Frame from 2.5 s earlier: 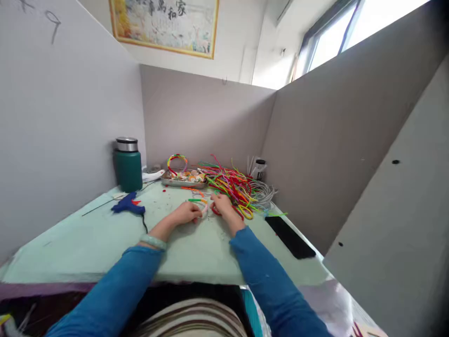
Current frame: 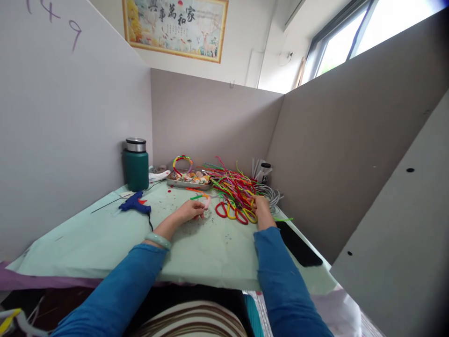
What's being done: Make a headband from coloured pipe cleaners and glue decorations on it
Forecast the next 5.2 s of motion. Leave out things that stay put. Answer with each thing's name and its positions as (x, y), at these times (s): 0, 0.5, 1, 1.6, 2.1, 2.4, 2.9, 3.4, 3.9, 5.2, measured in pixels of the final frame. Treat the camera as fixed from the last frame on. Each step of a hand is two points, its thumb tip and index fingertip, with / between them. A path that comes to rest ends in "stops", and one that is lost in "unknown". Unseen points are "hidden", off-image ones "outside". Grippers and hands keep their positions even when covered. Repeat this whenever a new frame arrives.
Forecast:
pale pink headband hoop: (206, 205) (207, 208) (206, 207) (202, 209) (195, 205) (193, 205) (204, 211) (204, 209) stops
yellow pipe cleaner: (253, 202) (262, 194) (247, 193) (195, 193) (189, 190) (188, 191) (202, 203) (208, 231) (231, 237) (228, 236)
left hand: (209, 212)/(207, 214) (208, 215)/(204, 220) (206, 213)/(204, 218) (206, 203)/(207, 204) (199, 195)/(200, 197) (196, 194)/(196, 195) (208, 207)/(206, 211) (207, 205)/(207, 208) (206, 205)/(207, 203) (203, 204)/(206, 205)
right hand: (251, 197)/(249, 199) (259, 189)/(260, 191) (246, 189)/(246, 190) (204, 213)/(207, 215) (205, 214)/(203, 218) (204, 215)/(204, 219) (208, 199)/(208, 204) (210, 199)/(211, 204) (207, 208)/(209, 213) (205, 206)/(206, 209)

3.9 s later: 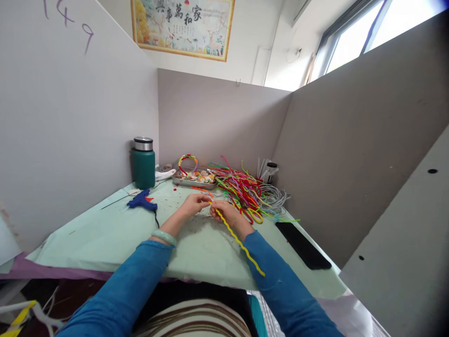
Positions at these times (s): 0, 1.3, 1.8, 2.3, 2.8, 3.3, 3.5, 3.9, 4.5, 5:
yellow pipe cleaner: (236, 237) (233, 235) (234, 247) (233, 237) (234, 237) (228, 237) (227, 235) (230, 236) (228, 236) (226, 236)
left hand: (211, 204)/(212, 203) (209, 203)/(211, 204) (205, 205)/(203, 209) (211, 206)/(213, 203) (207, 204)/(203, 207) (206, 194)/(206, 195) (207, 199)/(209, 197) (209, 204)/(205, 209) (210, 199)/(210, 200) (210, 198)/(205, 205)

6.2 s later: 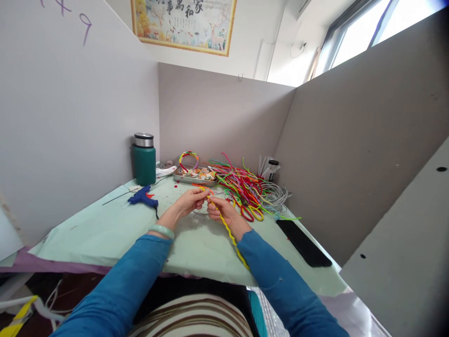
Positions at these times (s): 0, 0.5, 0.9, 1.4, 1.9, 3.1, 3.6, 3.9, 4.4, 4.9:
yellow pipe cleaner: (228, 229) (229, 229) (235, 203) (225, 191) (225, 180) (233, 187) (234, 188) (233, 187) (232, 188) (234, 192)
left hand: (209, 194)/(207, 198) (208, 195)/(212, 193) (202, 194)/(204, 194) (208, 200)/(209, 199) (209, 201)/(206, 204) (212, 201)/(211, 206) (211, 201)/(210, 198) (207, 197)/(208, 197) (213, 202)/(211, 209) (209, 201)/(208, 200)
right hand: (210, 200)/(211, 203) (213, 198)/(212, 200) (214, 194)/(212, 194) (214, 193)/(215, 199) (211, 195)/(213, 199) (215, 193)/(216, 198) (218, 191)/(219, 196) (216, 192)/(216, 198) (216, 192)/(216, 197) (219, 191)/(219, 193)

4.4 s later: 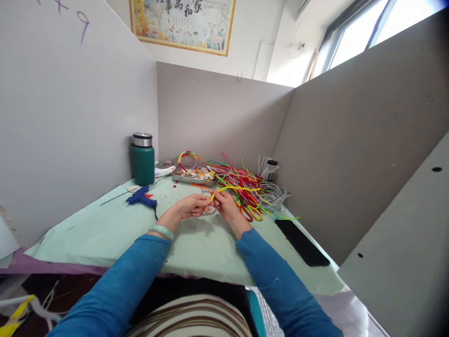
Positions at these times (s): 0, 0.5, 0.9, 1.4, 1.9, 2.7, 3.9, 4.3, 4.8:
yellow pipe cleaner: (231, 188) (233, 192) (228, 194) (228, 188) (225, 191) (222, 189) (212, 199) stops
left hand: (212, 202)/(210, 209) (208, 201)/(207, 200) (205, 196)/(205, 198) (212, 204)/(208, 211) (209, 198)/(208, 203) stops

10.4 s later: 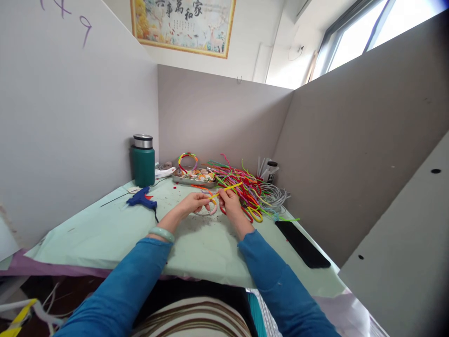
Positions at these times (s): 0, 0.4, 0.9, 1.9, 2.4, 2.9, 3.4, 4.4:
yellow pipe cleaner: (222, 191) (221, 189) (221, 190) (220, 184) (219, 183) (225, 181) (221, 177) (228, 186)
right hand: (221, 190)/(221, 197) (215, 194)/(216, 200) (214, 194)/(215, 201) (215, 194)/(215, 201) (211, 198)/(214, 202) (219, 192)/(218, 196) (215, 194)/(217, 200) (220, 192)/(222, 198)

